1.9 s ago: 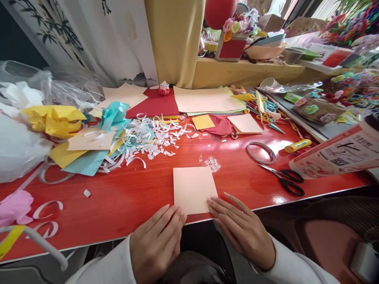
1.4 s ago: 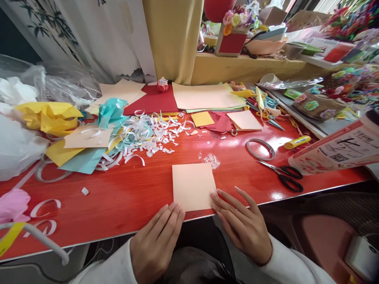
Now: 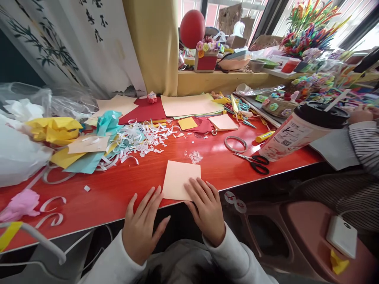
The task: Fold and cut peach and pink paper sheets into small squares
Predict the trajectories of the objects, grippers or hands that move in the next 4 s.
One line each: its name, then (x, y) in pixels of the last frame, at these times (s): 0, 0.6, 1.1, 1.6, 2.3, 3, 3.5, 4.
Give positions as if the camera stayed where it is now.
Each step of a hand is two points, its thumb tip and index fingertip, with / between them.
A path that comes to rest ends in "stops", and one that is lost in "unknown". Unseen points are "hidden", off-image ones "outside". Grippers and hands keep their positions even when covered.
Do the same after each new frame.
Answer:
folded peach paper sheet: (182, 181) (192, 210) (170, 188) (201, 182) (153, 186) (153, 175) (164, 178) hidden
black-handled scissors: (253, 161) (253, 161) (253, 161) (253, 161) (254, 162) (210, 226) (186, 231) (188, 228)
left hand: (165, 214)/(166, 192) (164, 210)/(174, 212) (159, 213)/(168, 200) (182, 228)/(186, 216) (168, 200)/(164, 198) (151, 191)/(163, 207) (161, 198)/(174, 218) unknown
right hand: (185, 199)/(184, 183) (203, 203)/(217, 182) (218, 215)/(217, 182) (210, 205)/(202, 207) (258, 166)/(256, 161) (219, 256)/(197, 210) (177, 266)/(171, 230) (176, 257)/(171, 226)

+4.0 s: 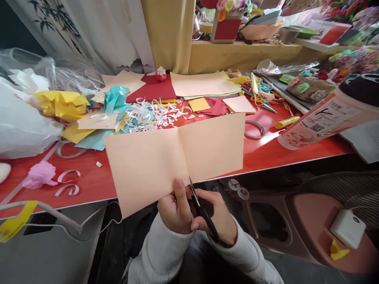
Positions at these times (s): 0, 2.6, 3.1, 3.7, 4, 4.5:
folded peach paper sheet: hidden hidden (189, 166) (190, 168) (190, 169) (186, 177)
black-handled scissors: (200, 207) (200, 196) (203, 195) (203, 192) (204, 191) (207, 195)
right hand: (190, 232)/(182, 204) (187, 206)/(199, 189) (188, 202)/(202, 174) (191, 201)/(203, 176) (196, 204)/(204, 176) (198, 211)/(198, 175)

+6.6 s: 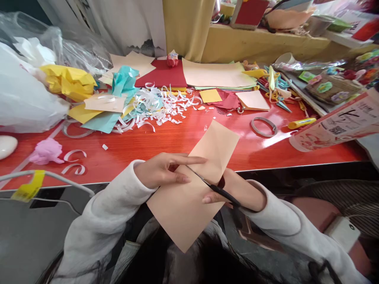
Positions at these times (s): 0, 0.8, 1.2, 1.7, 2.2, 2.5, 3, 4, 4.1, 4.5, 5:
folded peach paper sheet: (192, 186) (192, 191) (192, 191) (181, 178) (194, 175) (206, 191) (206, 204) (206, 230) (209, 232) (207, 197) (207, 204)
black-handled scissors: (214, 188) (214, 187) (213, 186) (241, 188) (230, 183) (248, 186) (242, 186) (228, 196) (233, 193) (243, 192) (244, 187)
left hand: (192, 181)/(208, 160) (195, 184)/(211, 161) (196, 185)/(210, 160) (185, 161)/(180, 136) (182, 162)/(180, 146) (176, 173)/(179, 162) (185, 181)/(189, 174) (200, 220)/(205, 190) (192, 231)/(206, 195) (189, 193)/(197, 183) (177, 202)/(192, 182)
right hand: (200, 204)/(185, 166) (200, 201)/(188, 172) (201, 202)/(191, 177) (236, 199)/(214, 171) (211, 186)/(217, 177) (227, 184)/(234, 178) (223, 186)/(227, 180) (212, 205)/(215, 192) (215, 204)/(217, 192) (233, 203)/(223, 182) (224, 191)/(230, 170)

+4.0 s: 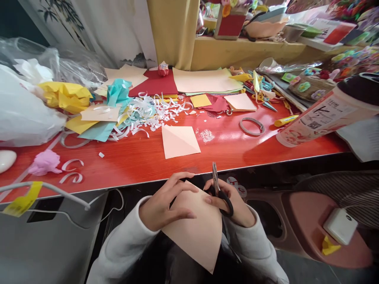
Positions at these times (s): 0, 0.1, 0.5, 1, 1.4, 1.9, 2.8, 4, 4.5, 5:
folded peach paper sheet: (198, 226) (201, 227) (198, 195) (199, 202) (198, 209) (193, 215) (197, 209) (171, 195) (170, 198) (171, 201)
black-handled scissors: (219, 192) (223, 190) (230, 187) (232, 183) (228, 186) (222, 200) (236, 189) (228, 218) stops
left hand: (192, 217)/(196, 188) (185, 228)/(197, 193) (181, 192)/(188, 182) (171, 202)/(183, 182) (175, 187)/(180, 178) (176, 174)/(177, 178) (178, 195)/(184, 179) (162, 195)/(179, 170) (163, 197)/(180, 171) (164, 199)/(181, 172)
right hand: (204, 203)/(207, 190) (207, 202)/(209, 190) (221, 198)/(213, 180) (214, 189)/(220, 168) (210, 191)/(213, 179) (208, 211)/(203, 185) (215, 186)/(223, 183) (222, 244)/(205, 223) (220, 248)/(207, 225) (218, 246)/(207, 226)

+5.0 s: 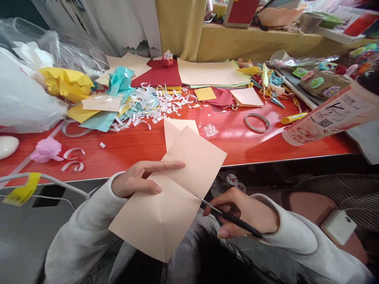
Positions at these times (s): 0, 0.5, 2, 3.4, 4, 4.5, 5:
folded peach paper sheet: (171, 193) (171, 193) (173, 196) (178, 198) stops
black-handled scissors: (226, 215) (225, 214) (216, 211) (209, 210) (206, 207) (205, 206) (203, 205)
left hand: (164, 190)/(182, 165) (164, 191)/(182, 165) (168, 196)/(184, 169) (172, 202)/(191, 175) stops
right hand: (216, 239)/(205, 219) (214, 238)/(215, 224) (203, 232)/(195, 190) (198, 234)/(180, 184) (195, 227)/(179, 177) unknown

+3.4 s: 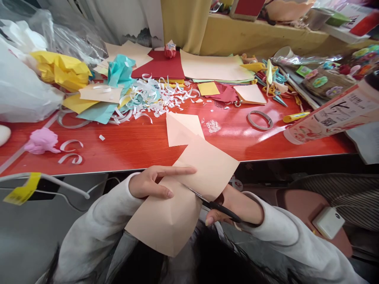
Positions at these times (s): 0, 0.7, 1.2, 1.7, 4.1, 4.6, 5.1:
folded peach paper sheet: (182, 193) (184, 193) (182, 191) (182, 191) (189, 208) (185, 215) (180, 227)
black-handled scissors: (213, 205) (211, 203) (209, 202) (207, 201) (207, 199) (207, 200) (243, 188)
left hand: (176, 197)/(195, 170) (177, 197)/(196, 171) (177, 196)/(195, 170) (177, 197)/(196, 171) (182, 196)/(202, 176) (179, 196)/(195, 173) (178, 197)/(188, 172)

